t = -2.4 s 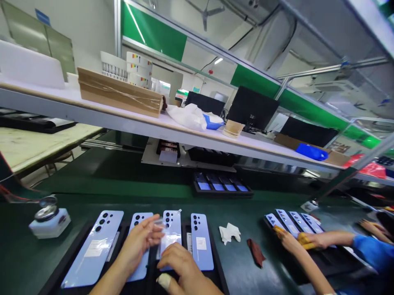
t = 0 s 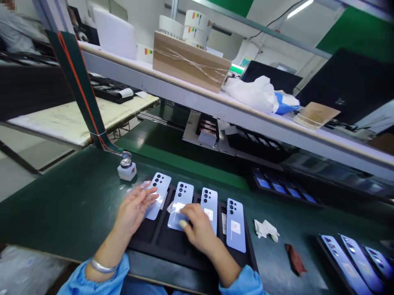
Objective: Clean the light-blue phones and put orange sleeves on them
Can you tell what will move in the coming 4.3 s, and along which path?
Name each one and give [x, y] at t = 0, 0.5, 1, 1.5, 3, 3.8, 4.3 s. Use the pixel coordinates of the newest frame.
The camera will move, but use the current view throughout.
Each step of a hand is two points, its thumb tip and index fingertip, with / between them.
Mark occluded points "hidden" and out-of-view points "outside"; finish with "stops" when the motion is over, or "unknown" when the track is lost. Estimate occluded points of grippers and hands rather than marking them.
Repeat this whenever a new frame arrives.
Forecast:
bunch of clear plastic films: [147, 192] [150, 205] [150, 202] hidden [124, 213] [110, 219] [118, 211]
left hand: [151, 192]/[151, 184] [154, 196]/[155, 190] [155, 197]/[157, 192] [154, 197]/[157, 193] [128, 200]/[131, 191] [106, 205]/[110, 198] [119, 198]/[122, 192]
right hand: [184, 220]/[182, 211] [169, 233]/[169, 230] [169, 237]/[169, 230] [168, 235]/[172, 228] [157, 225]/[156, 219] [138, 218]/[133, 209] [138, 216]/[140, 209]

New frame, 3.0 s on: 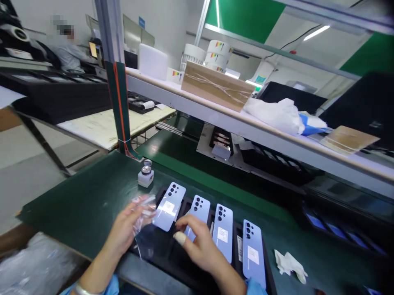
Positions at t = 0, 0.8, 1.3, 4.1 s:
bunch of clear plastic films: [143, 220] [130, 224] [139, 217] [165, 221]
left hand: [149, 207]/[150, 198] [130, 209]/[131, 202] [141, 204]/[142, 198] [166, 215]/[167, 211]
right hand: [175, 238]/[174, 231] [153, 227]/[149, 216] [153, 224]/[156, 217] unknown

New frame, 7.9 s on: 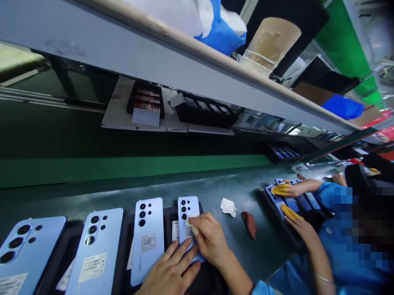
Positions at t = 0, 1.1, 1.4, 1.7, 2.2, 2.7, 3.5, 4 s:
small white cleaning wipe: [193, 226] [185, 217] [189, 203] [185, 202] [188, 200] [173, 217] [121, 219] [126, 205]
left hand: outside/[203, 264] outside/[201, 265] outside/[202, 265] outside/[202, 264] outside/[202, 266] [184, 293]/[189, 275] [148, 292]/[147, 290] [148, 289]/[147, 289]
right hand: [198, 229]/[186, 221] [190, 222]/[179, 219] [190, 211]/[180, 211] [187, 208]/[177, 208] [195, 202]/[186, 201] [184, 208]/[178, 210] [138, 213]/[128, 215] [142, 202]/[132, 199]

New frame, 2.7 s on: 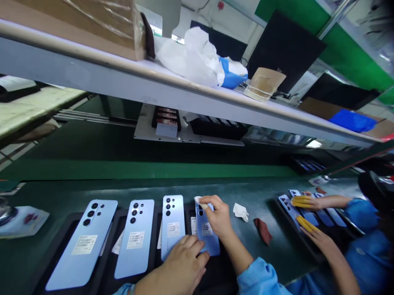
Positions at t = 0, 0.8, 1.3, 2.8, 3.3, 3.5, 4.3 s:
small white cleaning wipe: [199, 201] [165, 200] [166, 193] [175, 200] [157, 203] [121, 222] hidden
left hand: [205, 267]/[208, 257] [176, 264]/[174, 264] [176, 262]/[174, 263] [175, 265]/[174, 265] [167, 268]/[167, 269] [139, 269]/[141, 273] [136, 269]/[137, 273]
right hand: [203, 201]/[198, 202] [168, 202]/[160, 202] [169, 194]/[162, 191] [174, 200]/[169, 199] [155, 201]/[152, 192] [128, 222]/[115, 219] [134, 231]/[119, 233]

